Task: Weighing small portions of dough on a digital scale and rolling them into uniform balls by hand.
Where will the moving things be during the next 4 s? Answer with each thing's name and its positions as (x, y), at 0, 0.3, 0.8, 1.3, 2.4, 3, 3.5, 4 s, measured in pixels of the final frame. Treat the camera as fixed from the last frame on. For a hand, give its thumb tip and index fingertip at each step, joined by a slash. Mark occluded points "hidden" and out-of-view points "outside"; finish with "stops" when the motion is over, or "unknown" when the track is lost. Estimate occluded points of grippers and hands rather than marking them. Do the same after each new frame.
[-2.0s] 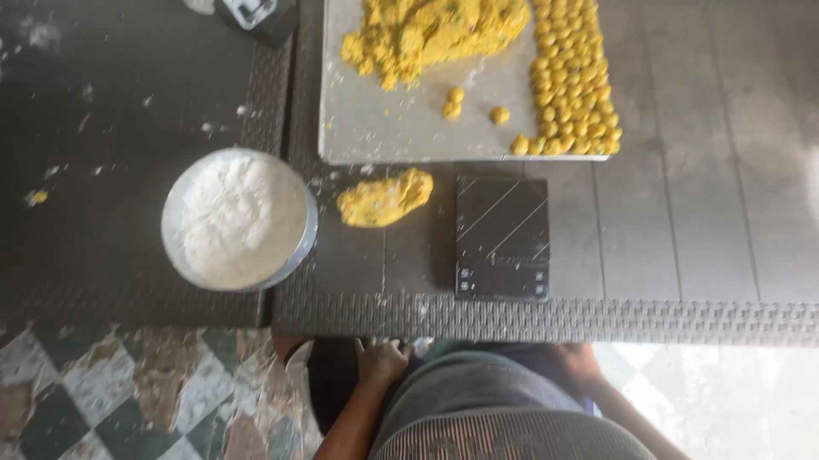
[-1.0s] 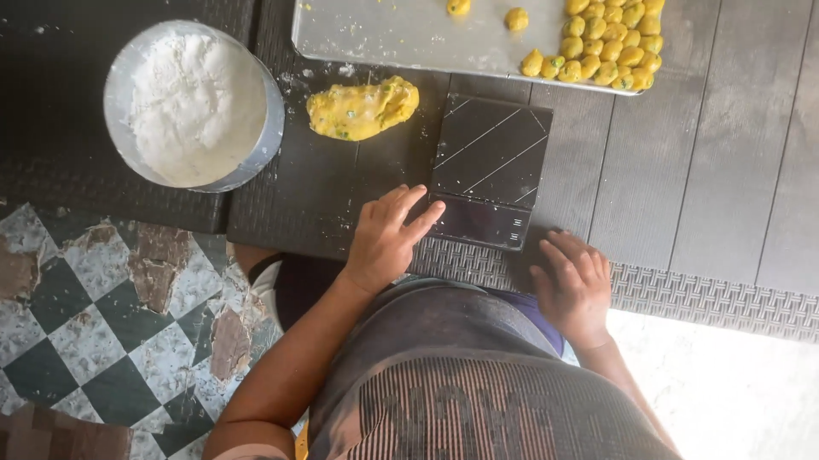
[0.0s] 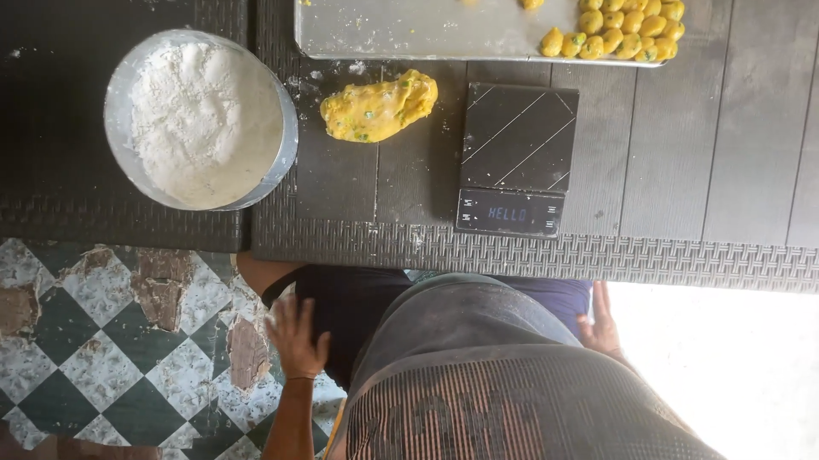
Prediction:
left hand: (328, 331)/(306, 298) (296, 389)/(293, 359) (337, 378)/(321, 376) (393, 322)/(415, 287) (463, 224)/(432, 171) (461, 226)/(432, 177) (470, 218)/(447, 183) (425, 143)/(401, 89)
right hand: (581, 317)/(598, 281) (582, 345)/(599, 315) (559, 327)/(562, 296) (576, 347)/(556, 309) (524, 234)/(553, 181) (578, 210)/(620, 163) stops

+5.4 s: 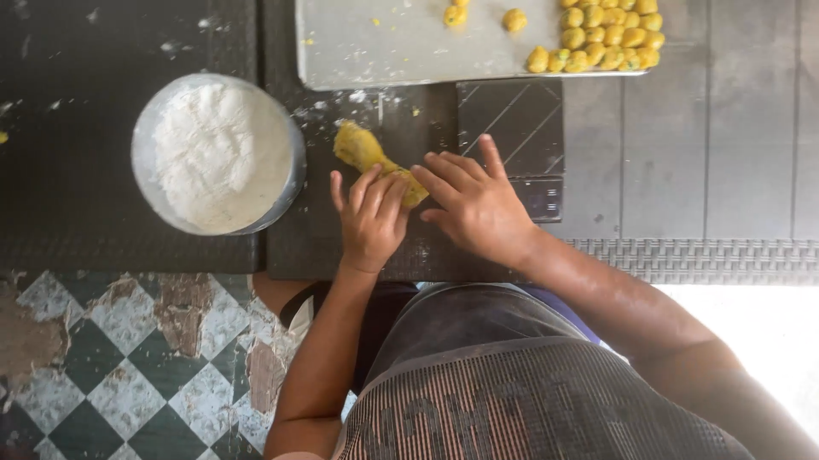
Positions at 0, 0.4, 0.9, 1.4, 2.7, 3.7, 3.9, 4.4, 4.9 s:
small yellow dough portion: hidden hidden (493, 192) (485, 235) (528, 145) stops
left hand: (415, 195)/(407, 181) (413, 195)/(409, 184) (479, 226)/(468, 188) (480, 244)/(475, 239) (421, 226)/(405, 220) (428, 202)/(426, 199) (423, 207)/(420, 202) (470, 252)/(474, 238) (443, 222)/(437, 184)
right hand: (417, 217)/(415, 170) (421, 199)/(421, 188) (497, 203)/(493, 183) (470, 245)/(473, 231) (535, 169)/(548, 124) (479, 255)/(476, 241) (475, 253)/(471, 238) (476, 234)/(456, 224) (543, 138)/(539, 127)

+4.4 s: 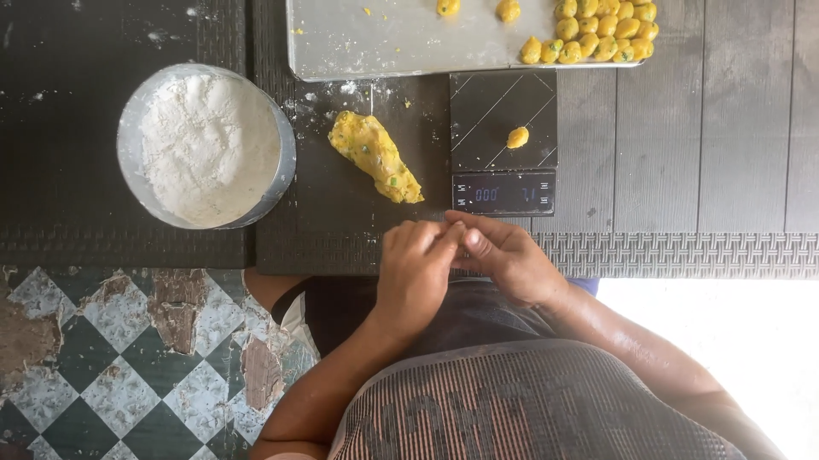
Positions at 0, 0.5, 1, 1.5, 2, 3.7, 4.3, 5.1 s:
large lump of yellow dough: (375, 156) (375, 156) (374, 155) (377, 158) (353, 155) stops
small yellow dough portion: (517, 138) (517, 138) (517, 138) (517, 141) (629, 129) (411, 166) stops
left hand: (460, 246)/(463, 233) (432, 216)/(425, 178) (402, 202)/(406, 183) (418, 212)/(421, 216) (443, 153)/(463, 136) (274, 329)/(311, 332) (349, 329)/(302, 337) (379, 365)/(388, 322)
right hand: (464, 228)/(446, 218) (532, 130)/(528, 119) (519, 104)/(511, 89) (501, 158)/(521, 115) (633, 129)/(629, 116) (593, 314)/(598, 300) (537, 288)/(583, 274) (533, 332)/(527, 303)

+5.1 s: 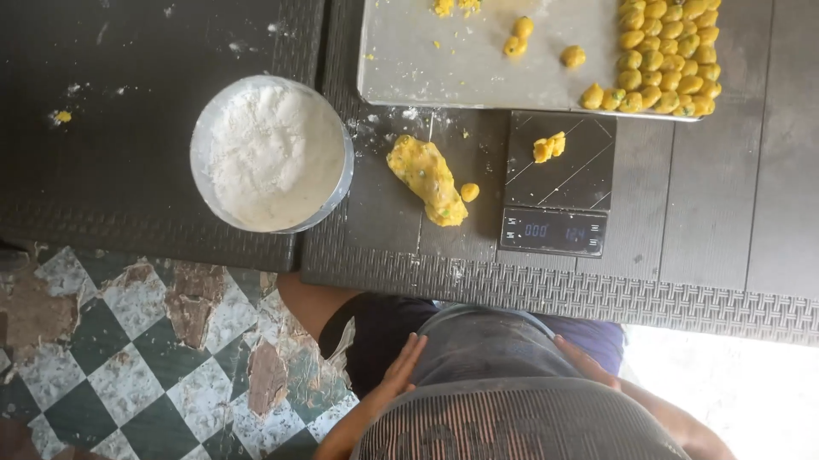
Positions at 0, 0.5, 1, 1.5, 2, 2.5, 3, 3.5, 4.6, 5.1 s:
small yellow dough portion: (549, 147) (549, 147) (549, 147) (544, 143) (427, 180) hidden hidden hidden hidden hidden
small yellow dough portion: hidden hidden hidden hidden hidden hidden hidden hidden (442, 201) (498, 201)
left hand: (412, 383)/(420, 340) (304, 208)/(384, 146) (371, 182)/(354, 101) (323, 117)/(274, 84) (369, 120)/(431, 104) (407, 141)/(482, 115) (458, 182)/(450, 165) (451, 137)/(430, 146) (442, 206)/(432, 203) (473, 212)/(469, 217)
right hand: (554, 365)/(550, 335) (512, 295)/(516, 194) (503, 156)/(531, 76) (533, 157)/(561, 105) (433, 183)/(425, 130) (442, 169)/(466, 63) (503, 144)/(534, 61) (509, 181)/(531, 103) (451, 220)/(450, 182) (502, 202)/(498, 190)

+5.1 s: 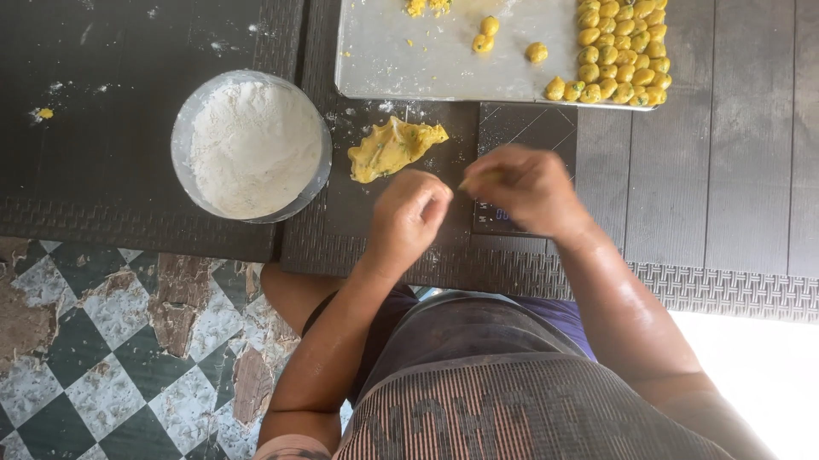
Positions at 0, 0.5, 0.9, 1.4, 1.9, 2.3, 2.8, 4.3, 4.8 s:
small yellow dough portion: (468, 184) (531, 138) (531, 138) (508, 151) (516, 152) (535, 158) (536, 155) outside outside
small yellow dough portion: hidden hidden hidden hidden hidden hidden (461, 165) (452, 162) (440, 159)
left hand: (445, 194)/(441, 198) (440, 147)/(441, 127) (440, 147)/(443, 141) (487, 165)/(477, 148) (457, 148)/(453, 149) (440, 162)/(445, 155) (454, 177)/(449, 165) (448, 132)/(428, 85) (425, 142)/(403, 136)
right hand: (472, 185)/(468, 173) (553, 153)/(563, 122) (558, 145)/(567, 115) (504, 163)/(505, 140) (512, 163)/(508, 142) (556, 153)/(564, 119) (538, 162)/(548, 127) (566, 87)/outside (442, 156)/(447, 148)

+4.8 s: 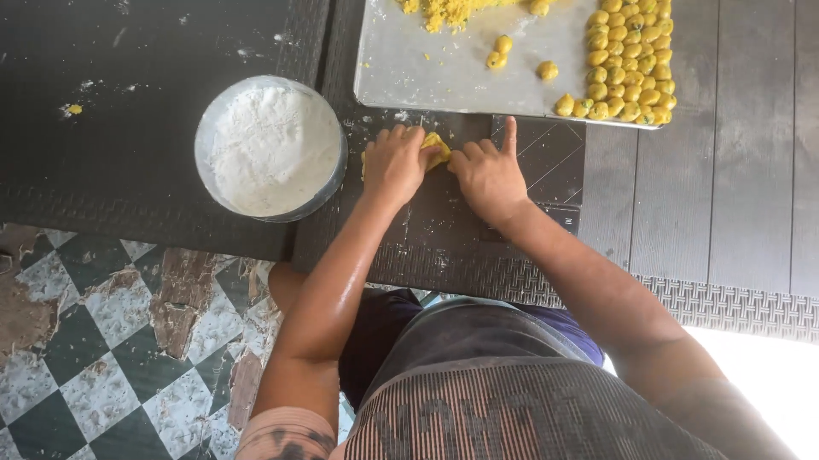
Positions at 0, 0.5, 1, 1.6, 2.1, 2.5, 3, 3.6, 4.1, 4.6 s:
large lump of yellow dough: (406, 155) (392, 147) (394, 147) (421, 161) (417, 184) (417, 206) (413, 176) (408, 192) stops
small yellow dough portion: hidden hidden hidden hidden hidden hidden hidden (466, 194) (533, 160) (486, 165)
left hand: (440, 151)/(419, 145) (290, 148)/(283, 144) (425, 145)/(407, 121) (457, 179)/(455, 140) (454, 205)/(438, 168) (466, 234)/(449, 184) (463, 183)/(449, 156) (459, 205)/(445, 189) (458, 204)/(439, 188) (451, 198)/(440, 186)
right hand: (455, 166)/(460, 158) (450, 167)/(444, 142) (476, 180)/(475, 148) (513, 204)/(514, 167) (522, 216)/(523, 182) (511, 208)/(509, 171) (514, 206)/(520, 167) (462, 192)/(463, 182) (527, 164)/(520, 150) (485, 169)/(479, 158)

